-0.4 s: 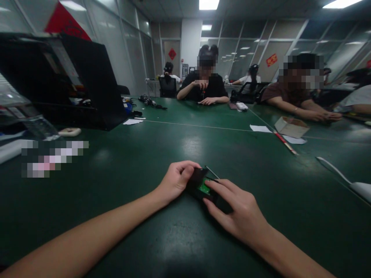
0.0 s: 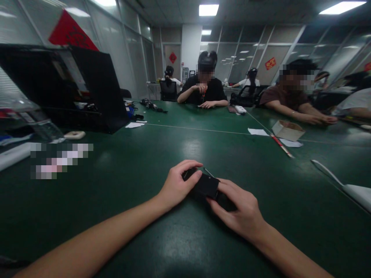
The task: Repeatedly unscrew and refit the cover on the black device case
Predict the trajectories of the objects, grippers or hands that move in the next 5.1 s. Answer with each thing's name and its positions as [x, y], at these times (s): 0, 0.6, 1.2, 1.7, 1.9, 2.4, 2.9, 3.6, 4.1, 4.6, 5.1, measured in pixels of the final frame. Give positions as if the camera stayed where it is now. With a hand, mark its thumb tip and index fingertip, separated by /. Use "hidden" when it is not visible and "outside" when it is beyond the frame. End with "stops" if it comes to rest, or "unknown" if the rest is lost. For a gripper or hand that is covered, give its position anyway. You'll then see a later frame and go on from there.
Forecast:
black case cover: [203, 184] [205, 182] [204, 175] [202, 170] [200, 169] [206, 163] [195, 153] [192, 152] [190, 150] [192, 151] [197, 154]
black device case with green circuit board: [203, 191] [205, 187] [204, 178] [202, 173] [200, 172] [205, 164] [193, 154] [189, 152] [187, 150] [188, 151] [191, 153]
orange and black screwdriver: [217, 180] [217, 180] [217, 180] [217, 180] [217, 180] [217, 180] [208, 185] [214, 178] [218, 176] [218, 176] [218, 180]
left hand: [201, 173]/[205, 167] [198, 167]/[201, 158] [192, 162]/[196, 158] [201, 167]/[195, 154] [212, 178]/[211, 167] [219, 180]/[217, 164] [204, 166]/[198, 161] [192, 165]/[190, 161] [193, 161]/[189, 158] [195, 163]/[190, 160] [197, 165]/[194, 160]
right hand: [213, 199]/[212, 186] [217, 194]/[215, 176] [219, 178]/[215, 168] [218, 176]/[214, 166] [216, 180]/[213, 167] [218, 176]/[216, 173] [204, 207]/[204, 190] [222, 179]/[213, 179] [217, 176]/[213, 178] [217, 175]/[213, 177] [218, 176]/[211, 183]

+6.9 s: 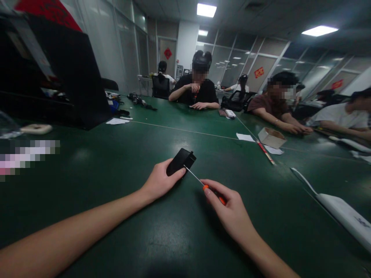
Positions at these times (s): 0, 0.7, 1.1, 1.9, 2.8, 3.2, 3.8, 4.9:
black case cover: [185, 164] [186, 165] [186, 166] [187, 197] [187, 190] [187, 195] [190, 194] [165, 153]
black device case with green circuit board: [180, 163] [180, 163] [183, 165] [187, 201] [187, 194] [187, 202] [189, 201] [184, 197]
orange and black screwdriver: [207, 188] [207, 194] [206, 190] [211, 190] [207, 190] [203, 189] [197, 186] [209, 192]
left hand: [186, 168]/[184, 168] [185, 171]/[183, 153] [186, 168]/[186, 163] [193, 210]/[196, 180] [196, 201]/[193, 185] [190, 211]/[194, 187] [189, 207]/[191, 185] [160, 144]/[174, 152]
right hand: [204, 188]/[199, 180] [209, 190]/[197, 181] [205, 193]/[201, 181] [199, 197]/[206, 198] [211, 197]/[203, 189] [213, 195]/[201, 186] [208, 196]/[197, 189] [201, 204]/[202, 185]

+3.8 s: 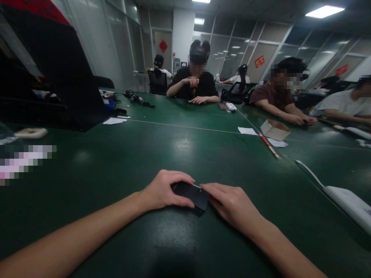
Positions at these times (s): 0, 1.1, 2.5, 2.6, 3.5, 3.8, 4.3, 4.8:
black case cover: [192, 195] [164, 152] [193, 196] [192, 192] [199, 192] [204, 188] [203, 192] [195, 190]
black device case with green circuit board: [192, 202] [187, 197] [193, 201] [193, 200] [200, 196] [204, 193] [203, 196] [195, 194]
orange and black screwdriver: [200, 188] [214, 195] stops
left hand: [193, 208]/[194, 185] [159, 143]/[174, 150] [193, 205]/[199, 184] [194, 203]/[197, 182] [197, 198]/[197, 177] [186, 182]/[190, 167] [185, 178]/[188, 170] [192, 188]/[191, 172]
right hand: [211, 195]/[200, 188] [204, 204]/[205, 184] [206, 210]/[209, 193] [205, 209]/[210, 192] [208, 206]/[217, 174] [211, 200]/[217, 178] [203, 204]/[205, 176] [203, 194]/[201, 178]

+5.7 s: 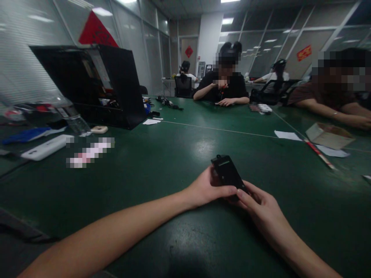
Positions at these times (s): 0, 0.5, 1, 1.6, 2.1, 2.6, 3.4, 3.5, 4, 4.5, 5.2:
black case cover: [230, 175] [216, 168] [209, 158] [212, 161] [216, 167] [216, 167] [219, 170] [215, 167] [221, 169] [227, 176] [220, 169]
black device case with green circuit board: [226, 178] [215, 168] [207, 158] [208, 160] [211, 164] [212, 165] [214, 167] [211, 164] [216, 167] [221, 173] [214, 167]
orange and black screwdriver: [256, 191] [255, 191] [247, 193] [245, 197] [246, 199] [250, 202] [240, 193] [240, 190] [254, 196] [248, 202] [253, 201]
left hand: [238, 191]/[233, 170] [225, 174]/[220, 169] [219, 174]/[215, 162] [219, 176]/[212, 164] [218, 178]/[211, 164] [219, 178]/[211, 167] [219, 180]/[211, 169] [219, 178]/[211, 168] [220, 171]/[215, 169] [225, 184]/[219, 177] [219, 174]/[214, 166]
right hand: [236, 188]/[228, 177] [252, 196]/[250, 188] [242, 194]/[234, 191] [238, 196]/[227, 192] [238, 199]/[226, 191] [238, 201]/[226, 190] [248, 209]/[231, 189] [248, 205]/[232, 187] [242, 194]/[231, 182] [238, 200]/[225, 188] [242, 196]/[229, 186]

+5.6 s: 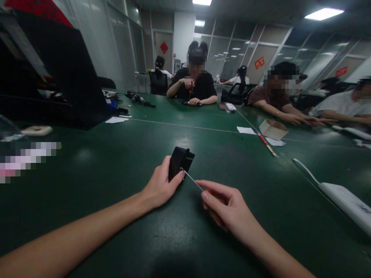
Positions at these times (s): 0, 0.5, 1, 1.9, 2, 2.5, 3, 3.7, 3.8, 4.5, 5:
orange and black screwdriver: [206, 193] [209, 188] [210, 189] [208, 188] [209, 188] [204, 186] [202, 186] [203, 184] [201, 185] stops
right hand: [200, 191]/[194, 181] [214, 196]/[199, 181] [215, 196]/[200, 182] [210, 196]/[199, 182] [210, 196]/[199, 181] [209, 197]/[199, 181] [208, 197]/[197, 183] [208, 196]/[197, 183] [207, 195]/[197, 183] [204, 195]/[194, 182] [206, 198]/[196, 182]

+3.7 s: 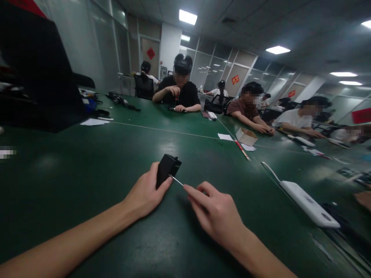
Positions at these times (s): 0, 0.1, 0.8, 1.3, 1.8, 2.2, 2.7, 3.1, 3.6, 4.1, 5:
black case cover: [173, 171] [171, 170] [171, 170] [170, 170] [170, 170] [171, 171] [167, 175] [169, 191] [168, 193] [167, 191] [169, 200]
black device case with green circuit board: [167, 170] [165, 170] [165, 170] [165, 169] [165, 170] [167, 170] [167, 177] [167, 195] [168, 198] [167, 195] [169, 204]
orange and black screwdriver: [187, 188] [184, 189] [184, 189] [184, 188] [188, 196] [189, 197] [196, 190] [193, 191] [191, 187] [189, 191] [183, 193]
left hand: [170, 176]/[165, 169] [170, 176]/[165, 168] [169, 176]/[164, 168] [169, 176]/[164, 168] [169, 177]/[163, 167] [169, 178]/[163, 166] [166, 174]/[173, 177] [172, 198]/[166, 165] [175, 203]/[172, 186] [174, 199]/[172, 185] [175, 210]/[177, 191]
right hand: [191, 198]/[181, 187] [190, 198]/[180, 187] [188, 198]/[177, 186] [189, 200]/[179, 186] [185, 194]/[177, 186] [187, 195]/[177, 188] [179, 194]/[190, 198] [180, 197]/[189, 199] [196, 190]/[188, 186] [193, 194]/[187, 190] [187, 199]/[177, 188]

